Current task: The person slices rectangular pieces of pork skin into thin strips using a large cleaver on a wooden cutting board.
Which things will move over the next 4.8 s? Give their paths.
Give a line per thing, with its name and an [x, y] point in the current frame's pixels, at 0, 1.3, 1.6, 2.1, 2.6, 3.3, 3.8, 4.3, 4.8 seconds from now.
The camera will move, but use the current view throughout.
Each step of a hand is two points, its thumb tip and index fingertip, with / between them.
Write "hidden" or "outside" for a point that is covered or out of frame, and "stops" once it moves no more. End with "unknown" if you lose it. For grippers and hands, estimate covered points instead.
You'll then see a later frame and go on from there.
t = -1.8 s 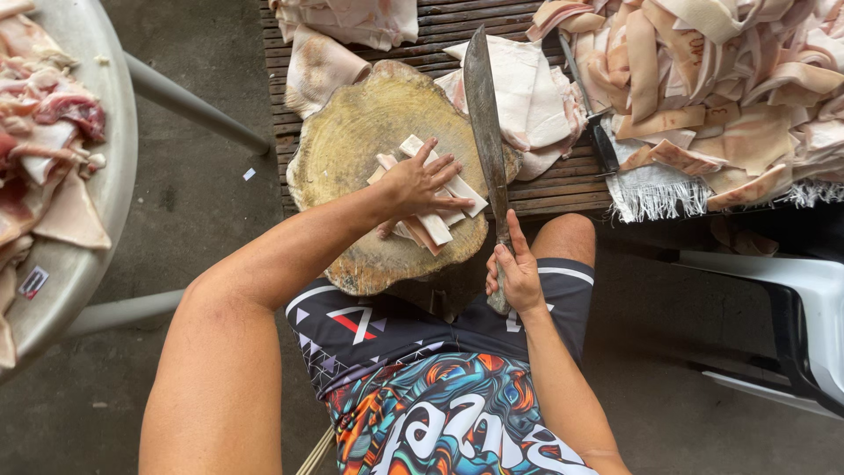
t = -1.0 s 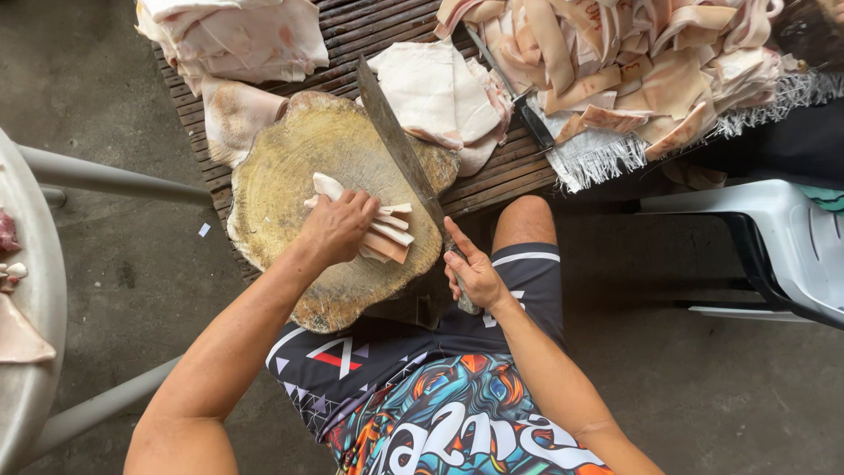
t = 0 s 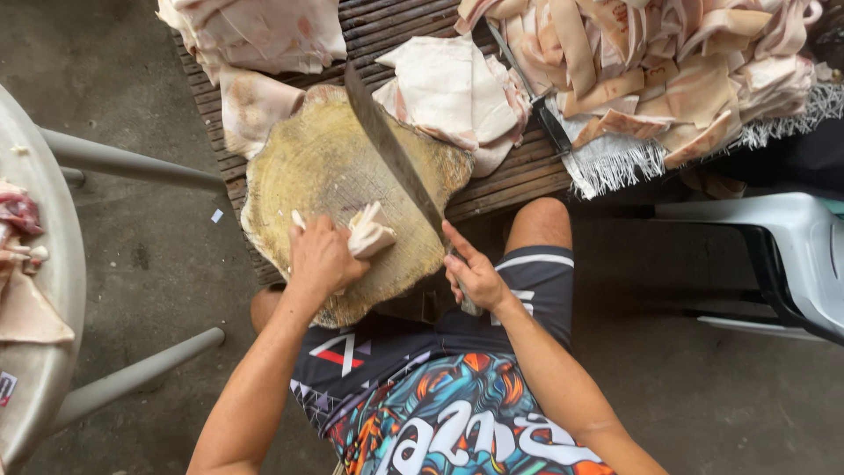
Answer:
large long-bladed cleaver: [406, 179] [553, 30] outside [476, 63] [490, 86] [444, 165] [422, 185] [428, 185] [434, 200]
bunch of pork skin strips: [356, 235] [521, 12] outside hidden hidden hidden hidden hidden hidden
tapered piece of pork skin: [440, 87] [440, 87] [440, 87] [411, 89] [431, 90] [336, 177] [329, 219] [335, 204] [357, 236]
left hand: [362, 273]/[349, 248] [551, 12]/[525, 15] outside [421, 111]/[375, 86] [441, 112]/[395, 97] [328, 235]/[340, 220] [330, 289]/[326, 265] [332, 250]/[338, 214] [356, 209]/[365, 194]
right hand: [448, 266]/[445, 229] [560, 172]/[588, 116] [637, 97]/[677, 63] [486, 167]/[501, 125] [485, 188]/[506, 150] [473, 264]/[481, 219] [448, 273]/[454, 230] [453, 266]/[460, 221] [457, 280]/[466, 236]

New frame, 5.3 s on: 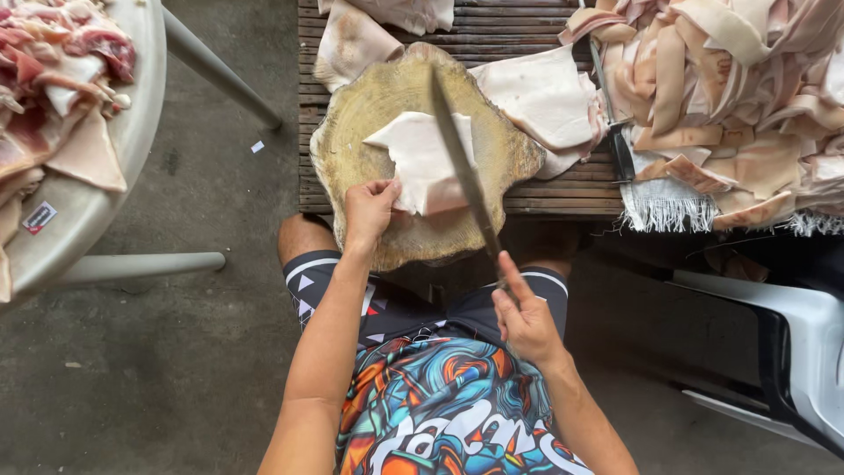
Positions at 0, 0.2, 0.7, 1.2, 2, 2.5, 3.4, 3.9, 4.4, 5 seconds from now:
large long-bladed cleaver: [466, 178] [432, 213] [427, 228] [425, 206] [249, 119] [524, 163] [447, 157] [499, 122] [459, 186] [459, 160]
tapered piece of pork skin: [426, 161] [439, 179] [432, 176] [439, 170] [439, 170] [456, 163] [422, 203] [425, 198] [424, 215] [423, 206]
small pork fat trimming: [400, 198] [403, 200] [398, 204] [381, 183] hidden hidden hidden hidden hidden hidden
left hand: [397, 185]/[400, 190] [398, 189]/[400, 198] [396, 194]/[393, 205] [375, 178]/[379, 179] [171, 143]/[190, 140] [485, 209]/[460, 193] [394, 232]/[401, 217] [395, 234]/[398, 219] [398, 226]/[400, 218] [396, 225]/[401, 219]
right hand: [496, 301]/[501, 257] [483, 323]/[481, 281] [489, 332]/[482, 293] [471, 304]/[469, 266] [361, 235]/[348, 185] [529, 245]/[546, 208] [485, 265]/[486, 229] [520, 282]/[538, 245] [490, 262]/[488, 230] [486, 274]/[492, 238]

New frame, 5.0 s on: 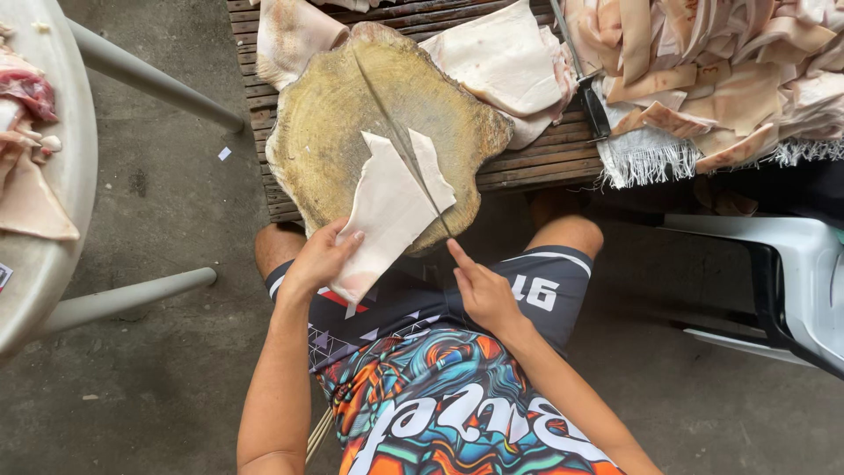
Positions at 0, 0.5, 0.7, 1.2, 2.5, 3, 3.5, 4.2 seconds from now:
large long-bladed cleaver: [411, 165] [405, 156] [396, 184] [402, 146] [393, 155] [415, 147] [387, 185] [365, 193]
tapered piece of pork skin: [386, 214] [383, 216] [381, 224] [394, 192] [380, 209] [377, 205] [364, 221] [357, 203]
left hand: [362, 238]/[367, 229] [360, 234]/[363, 219] [361, 233]/[362, 215] [377, 205]/[364, 185] [349, 225]/[350, 217] [343, 229]/[343, 228] [354, 220]/[347, 218] [363, 227]/[362, 235]
right hand: [458, 278]/[457, 243] [472, 306]/[479, 282] [446, 274]/[441, 239] [456, 261]/[453, 224] [446, 274]/[446, 233] [475, 300]/[480, 261] [447, 268]/[443, 232] [423, 281]/[412, 247]

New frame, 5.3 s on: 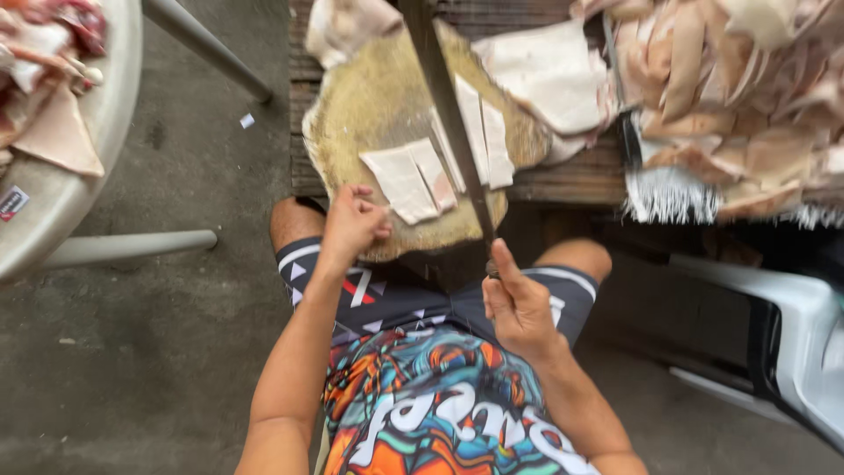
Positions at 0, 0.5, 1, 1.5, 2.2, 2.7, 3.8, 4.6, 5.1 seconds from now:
large long-bladed cleaver: [455, 129] [407, 165] [562, 119] [564, 141] [517, 150] [762, 88] [625, 106] [614, 165] [493, 207]
bunch of white pork skin strips: [480, 136] [480, 136] [544, 128] [550, 137] [546, 50] outside hidden hidden hidden
square piece of pork skin with red stamp: [545, 74] [545, 74] [545, 74] [545, 74] [545, 74] [545, 74] [542, 98] [521, 144] [428, 214]
left hand: [382, 208]/[369, 190] [363, 198]/[355, 186] [444, 178]/[489, 141] [423, 191]/[503, 165] [456, 162]/[466, 137] [740, 30]/[713, 25] [518, 101]/[486, 75] [466, 137]/[459, 119] [382, 207]/[376, 193]
right hand: [489, 286]/[500, 245] [450, 261]/[450, 221] [540, 242]/[567, 206] [541, 239]/[564, 206] [527, 230]/[535, 198] [704, 200]/[750, 173] [597, 183]/[620, 162] [594, 269]/[613, 231] [501, 275]/[512, 238]

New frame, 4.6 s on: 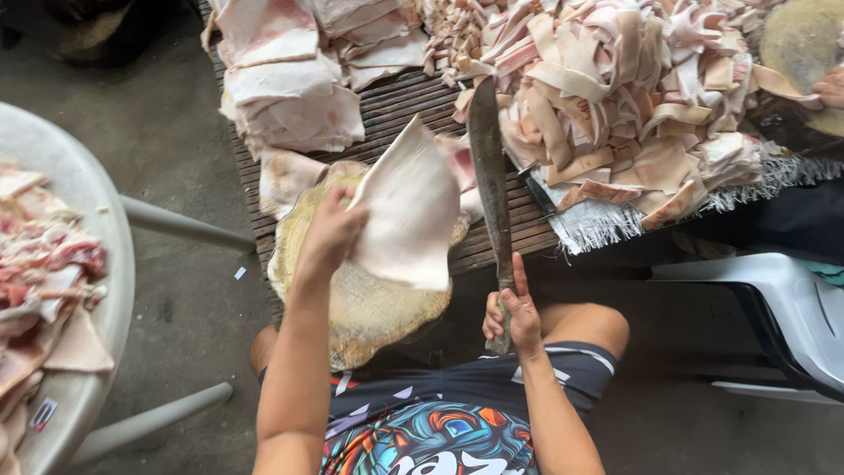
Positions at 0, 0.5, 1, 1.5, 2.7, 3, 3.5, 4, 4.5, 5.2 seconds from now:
large long-bladed cleaver: [494, 205] [418, 264] [415, 245] [412, 236] [414, 239] [416, 242] [416, 237] [358, 224] [376, 213] [378, 265]
square piece of pork skin with red stamp: [406, 211] [363, 284] [337, 267] [349, 265] [345, 255] [319, 234] [361, 251] [344, 261] [344, 262] [336, 277]
left hand: [367, 217]/[360, 205] [324, 290]/[317, 279] [346, 343]/[358, 307] [344, 269]/[322, 240] [343, 304]/[358, 273] [280, 240]/[272, 218] [321, 232]/[317, 231] [308, 265]/[308, 254] [308, 268]/[307, 255] [294, 270]/[290, 256]
right hand: [507, 294]/[517, 257] [439, 320]/[443, 285] [440, 308]/[444, 275] [439, 303]/[444, 272] [443, 293]/[435, 271] [444, 295]/[435, 274] [444, 291]/[436, 270] [414, 317]/[407, 285] [428, 331]/[426, 293] [427, 346]/[419, 313]

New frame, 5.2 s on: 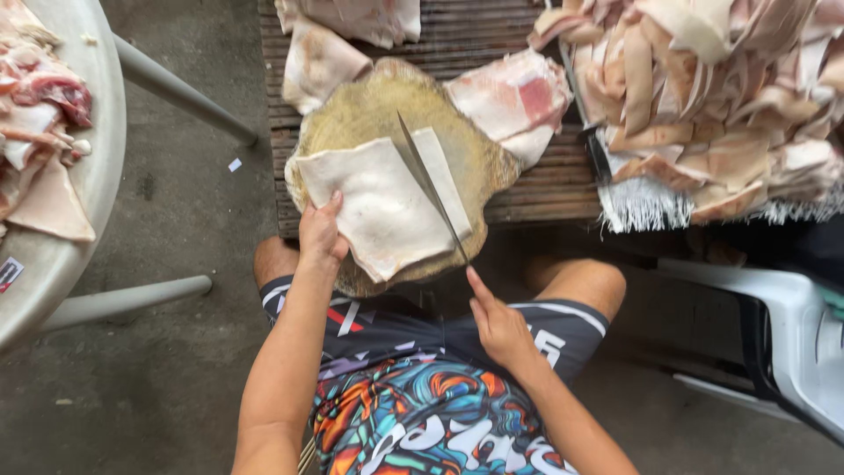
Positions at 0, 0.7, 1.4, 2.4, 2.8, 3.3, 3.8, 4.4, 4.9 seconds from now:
large long-bladed cleaver: [437, 202] [444, 215] [439, 178] [424, 191] [450, 172] [413, 175] [421, 200] [436, 179] [428, 176]
square piece of pork skin with red stamp: [382, 206] [301, 196] [386, 209] [387, 216] [384, 219] [388, 218] [391, 229] [402, 222] [368, 198]
long straight pork skin strip: [444, 181] [444, 181] [444, 181] [444, 181] [456, 131] stops
left hand: [339, 188]/[334, 171] [269, 200]/[252, 185] [354, 207]/[350, 189] [339, 207]/[339, 192] [346, 207]/[348, 195] [347, 201]/[350, 188] [347, 202]/[350, 189] [369, 199]/[372, 192] [347, 224]/[333, 218]
right hand: [473, 300]/[472, 264] [485, 308]/[485, 272] [478, 270]/[478, 234] [460, 285]/[458, 252] [477, 271]/[480, 234] [461, 284]/[461, 244] [453, 287]/[453, 251] [467, 277]/[468, 240] [460, 277]/[462, 241]

